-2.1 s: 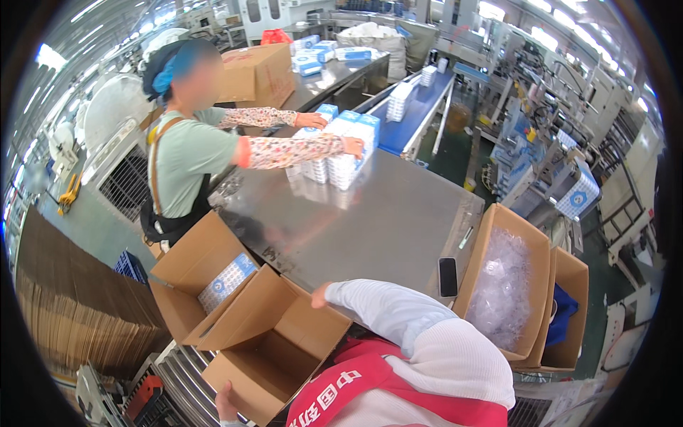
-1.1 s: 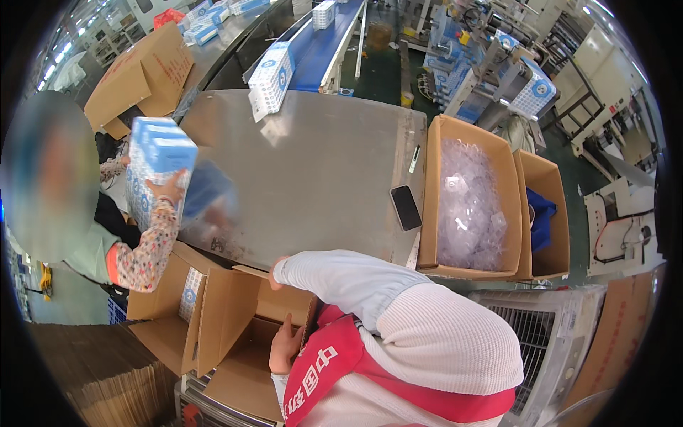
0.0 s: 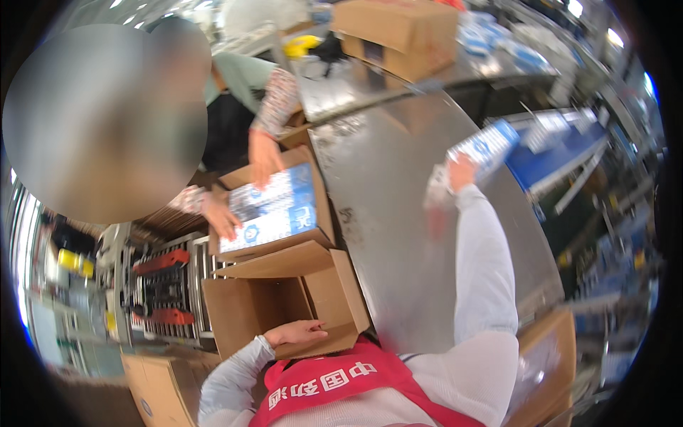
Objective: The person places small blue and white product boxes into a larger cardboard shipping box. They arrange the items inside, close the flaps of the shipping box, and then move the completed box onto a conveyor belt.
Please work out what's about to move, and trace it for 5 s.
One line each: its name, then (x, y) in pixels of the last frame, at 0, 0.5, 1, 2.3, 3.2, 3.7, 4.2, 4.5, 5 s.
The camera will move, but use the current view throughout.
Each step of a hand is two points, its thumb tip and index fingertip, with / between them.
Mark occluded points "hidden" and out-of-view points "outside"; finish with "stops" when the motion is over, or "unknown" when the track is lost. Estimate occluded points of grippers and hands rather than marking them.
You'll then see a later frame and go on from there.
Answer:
blue and white product pack: (482, 152) (435, 220) (420, 224) (284, 329) (304, 328) stops
blue and white product pack: (546, 128) (546, 128) (546, 128) (225, 283) (295, 316) (295, 304) stops
blue and white product pack: (584, 117) (584, 117) (584, 117) (584, 117) (474, 148) (403, 200) (299, 285) (245, 291) (248, 282)
left hand: (324, 336)/(323, 323) (381, 280)/(380, 248) (405, 249)/(389, 208) (299, 341)/(301, 314) (299, 311)/(297, 301) (401, 236)/(375, 194) (297, 323)/(273, 267) (252, 323)/(244, 299) (285, 320)/(284, 282)
right hand: (441, 169)/(442, 162) (397, 262)/(391, 242) (434, 197)/(425, 203) (284, 295)/(257, 261) (444, 163)/(443, 156) (492, 289)/(503, 276) (477, 384)/(495, 385) (490, 380)/(488, 380) (514, 398)/(520, 394)

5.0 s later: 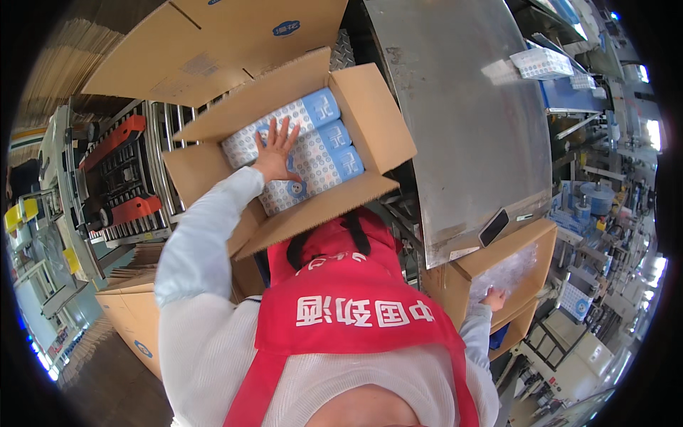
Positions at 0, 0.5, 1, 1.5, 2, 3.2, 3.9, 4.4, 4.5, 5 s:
brown cardboard shipping box: (288, 155) (288, 155) (288, 155) (288, 155) (290, 181) (283, 167) stops
blue and white product pack: (280, 127) (289, 138) stops
blue and white product pack: (541, 64) (541, 64) (541, 64) (541, 64) (541, 64) (486, 73) (487, 67) (475, 76) (489, 86) (466, 118)
blue and white product pack: (582, 81) (582, 81) (582, 81) (582, 81) (582, 81) (534, 70) (484, 96) (479, 97) (484, 106) (472, 143)
blue and white product pack: hidden hidden hidden hidden (611, 96) (611, 96) (611, 96) (568, 95) (591, 118) (550, 154)
left hand: (296, 177)/(297, 127) (302, 187)/(291, 142) (293, 204)/(284, 156) (299, 177)/(286, 158) (304, 215)/(302, 187) (464, 107)/(465, 75) (465, 113)/(466, 81) (475, 106)/(449, 57) (474, 118)/(455, 68) (462, 109)/(443, 115)
right hand: (503, 287)/(505, 285) (447, 174)/(436, 154) (369, 164)/(365, 155) (367, 170)/(359, 165) (449, 143)/(446, 128) (496, 62)/(500, 57) (506, 23)/(513, 20) (501, 108)/(504, 98) (503, 150)/(512, 133) (504, 160)/(491, 160)

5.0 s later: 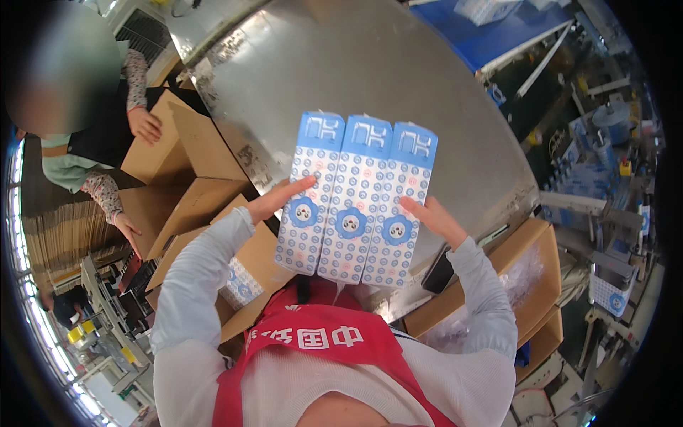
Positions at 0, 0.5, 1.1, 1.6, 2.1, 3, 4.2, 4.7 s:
brown cardboard shipping box: (229, 280) (229, 280) (229, 280) (229, 280) (211, 294) (204, 297) (136, 289) (106, 358)
blue and white product pack: (309, 194) (259, 178) (177, 284) (200, 271) (191, 273) hidden hidden hidden
blue and white product pack: (355, 200) (343, 172) (195, 305) (218, 291) (210, 293) hidden hidden hidden
blue and white product pack: (401, 205) (390, 237) (183, 343) (226, 321) (228, 314) hidden hidden hidden
left hand: (309, 181)/(314, 185) (261, 255)/(266, 215) (185, 295)/(170, 278) (213, 293)/(194, 277) (177, 315)/(167, 305) (208, 296)/(188, 290) (142, 291)/(131, 289) (195, 361)/(176, 362)
right hand: (401, 202)/(399, 202) (389, 253)/(393, 223) (237, 264)/(244, 236) (231, 280)/(220, 258) (286, 234)/(294, 232) (242, 281)/(225, 270) (144, 275)/(150, 266) (273, 267)/(282, 263)

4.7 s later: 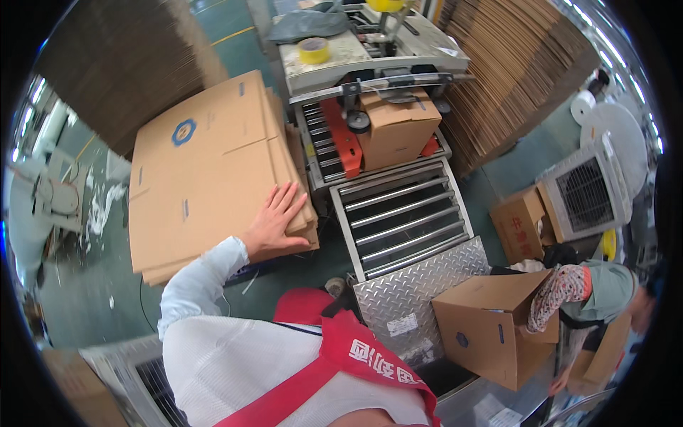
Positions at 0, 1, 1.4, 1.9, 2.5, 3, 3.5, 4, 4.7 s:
brown cardboard shipping box: (208, 176) (437, 356) (444, 367) (467, 409) (451, 404) (432, 340) (434, 350) (430, 353) (423, 337)
left hand: (305, 240)/(303, 194) (430, 129)/(423, 157) (418, 240)/(418, 214) (447, 386)/(461, 335) (416, 392)/(431, 365) (416, 291)/(443, 277) (418, 284)/(417, 284) (439, 306)/(452, 282) (408, 297)/(427, 272)
right hand: (390, 345)/(387, 346) (438, 426)/outside (461, 420)/outside outside/(497, 418) (487, 402)/(489, 399) (457, 402)/(459, 391) (422, 356)/(426, 343) (433, 391)/(459, 394) (422, 369)/(416, 374)

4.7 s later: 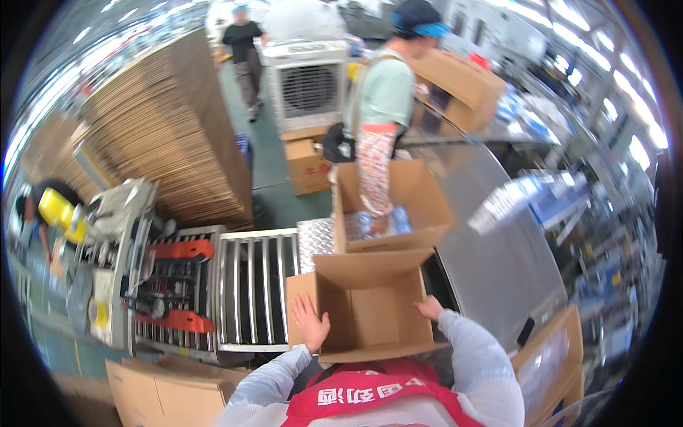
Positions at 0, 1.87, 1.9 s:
brown cardboard shipping box: (368, 307) (397, 295) (396, 296)
left hand: (326, 315)/(304, 294) (354, 297)/(332, 285) (354, 297)/(332, 285)
right hand: (413, 302)/(419, 306) (440, 279)/(442, 255) (440, 279)/(443, 255)

